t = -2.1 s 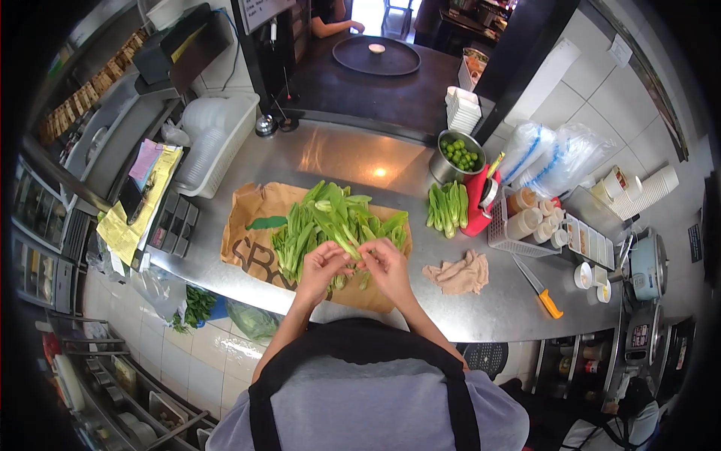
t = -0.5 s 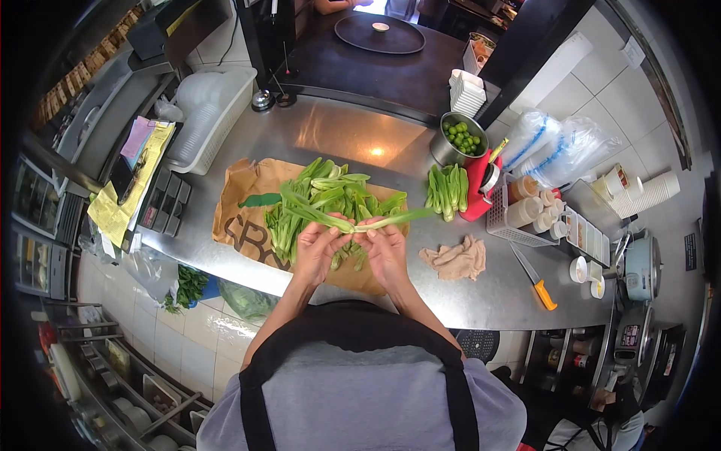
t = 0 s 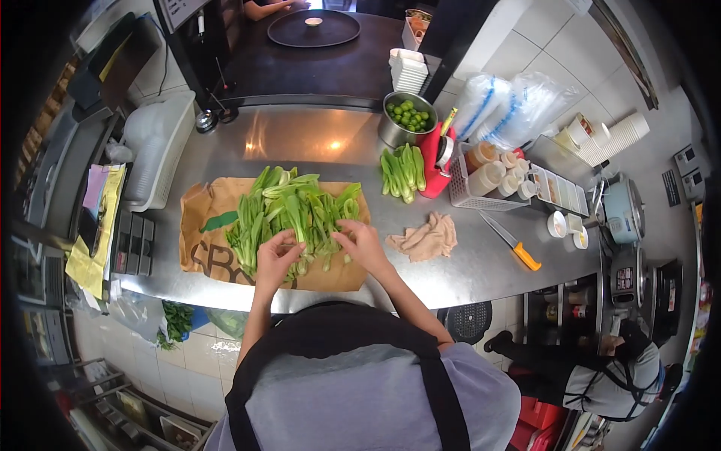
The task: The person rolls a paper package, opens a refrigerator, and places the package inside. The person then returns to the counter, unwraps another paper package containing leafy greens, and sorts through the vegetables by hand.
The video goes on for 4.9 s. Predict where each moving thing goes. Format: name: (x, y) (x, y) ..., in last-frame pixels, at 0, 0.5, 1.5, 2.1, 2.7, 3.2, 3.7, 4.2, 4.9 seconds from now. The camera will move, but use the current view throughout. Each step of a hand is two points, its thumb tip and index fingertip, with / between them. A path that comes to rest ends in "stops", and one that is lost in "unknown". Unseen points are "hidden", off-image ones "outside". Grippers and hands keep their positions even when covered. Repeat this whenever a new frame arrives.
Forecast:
slender bok choy head: (295, 218) (403, 156) hidden hidden hidden hidden hidden hidden hidden
long-leaved bok choy head: hidden hidden (236, 231) (266, 215) (243, 249) (249, 219) (327, 184) (437, 140) (399, 145)
broad bok choy leaf: hidden hidden hidden hidden (345, 232) (334, 215) hidden hidden hidden
left hand: (302, 244)/(300, 233) (292, 248)/(291, 237) (250, 249)/(253, 244) (287, 243)/(286, 233) (285, 240)/(281, 223) (276, 235)/(275, 230) (306, 245)/(304, 222) (264, 249)/(264, 235) (305, 240)/(307, 224)
right hand: (333, 239)/(334, 227) (398, 179)/(406, 169) (301, 244)/(298, 233) (298, 240)/(300, 232) (305, 235)/(304, 226) (323, 242)/(324, 240) (342, 220)/(339, 203) (426, 169)/(432, 161) (422, 184)/(407, 175)

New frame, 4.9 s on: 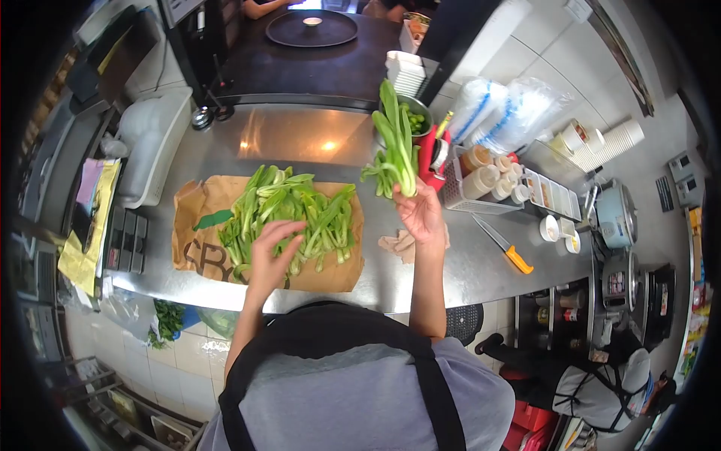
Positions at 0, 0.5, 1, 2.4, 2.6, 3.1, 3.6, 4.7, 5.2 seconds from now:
long-leaved bok choy head: (397, 147) (314, 186) (335, 177) (412, 160) stops
left hand: (300, 239)/(302, 224) (314, 228)/(319, 218) (326, 224)/(322, 220) (227, 264)/(222, 265) (239, 264)/(229, 265) (217, 242)/(211, 240) (209, 244)/(198, 239) (235, 214)/(236, 211) (256, 223)/(262, 214)
right hand: (417, 186)/(403, 176) (339, 217)/(332, 209) (346, 204)/(345, 199) (386, 192)/(395, 177) (365, 195)/(370, 180) (333, 207)/(332, 191) (341, 208)/(340, 191) (269, 231)/(268, 219) (278, 223)/(277, 217)

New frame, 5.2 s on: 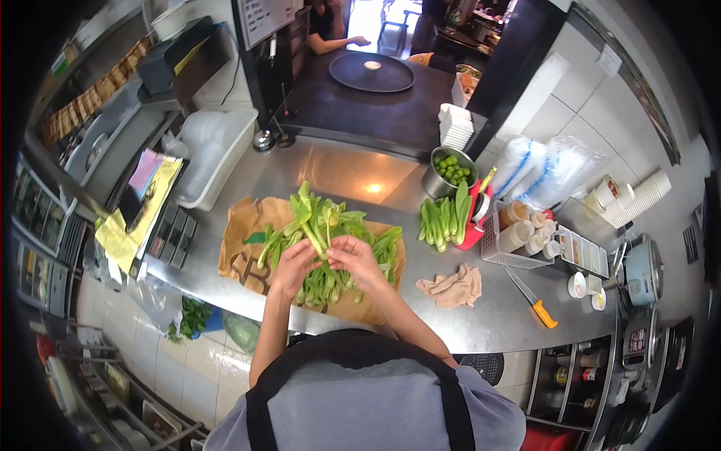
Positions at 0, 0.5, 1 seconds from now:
pale green bok choy head: (309, 223) (319, 219) (353, 228)
left hand: (311, 246)/(317, 240) (320, 244)/(320, 237) (338, 250)/(337, 244)
right hand: (331, 250)/(331, 245) (357, 262)/(364, 254) (349, 256)/(347, 249)

